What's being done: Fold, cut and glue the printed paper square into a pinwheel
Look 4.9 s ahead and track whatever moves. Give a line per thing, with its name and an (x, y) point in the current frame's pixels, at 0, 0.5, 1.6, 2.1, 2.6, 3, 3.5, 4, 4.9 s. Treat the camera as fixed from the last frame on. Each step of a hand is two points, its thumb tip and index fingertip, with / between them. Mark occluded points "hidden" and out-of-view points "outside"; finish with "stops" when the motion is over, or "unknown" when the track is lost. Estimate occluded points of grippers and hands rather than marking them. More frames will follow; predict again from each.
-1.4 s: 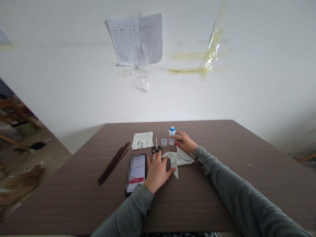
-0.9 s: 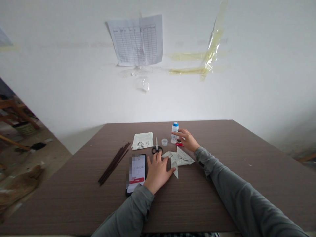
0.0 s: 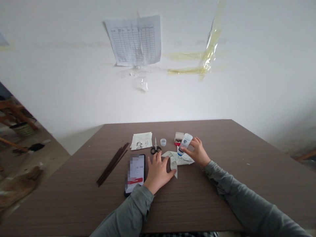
small glue bottle with blue tip: (185, 144) (181, 147) (179, 149) (179, 149) (179, 149) (185, 144) (185, 146) (179, 149) (180, 148)
right hand: (178, 146)/(183, 148) (176, 150)/(182, 153) (175, 153)/(178, 153) (175, 153)/(178, 154) (175, 153)/(179, 154) (178, 149)/(179, 146) (179, 151)/(180, 149) (175, 152)/(180, 155) (174, 153)/(181, 154)

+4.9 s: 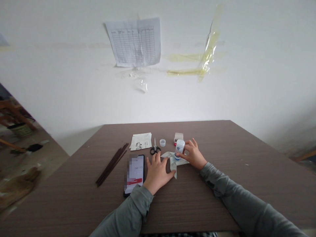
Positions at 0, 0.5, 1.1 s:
small glue bottle with blue tip: (179, 149) (182, 146) (185, 142)

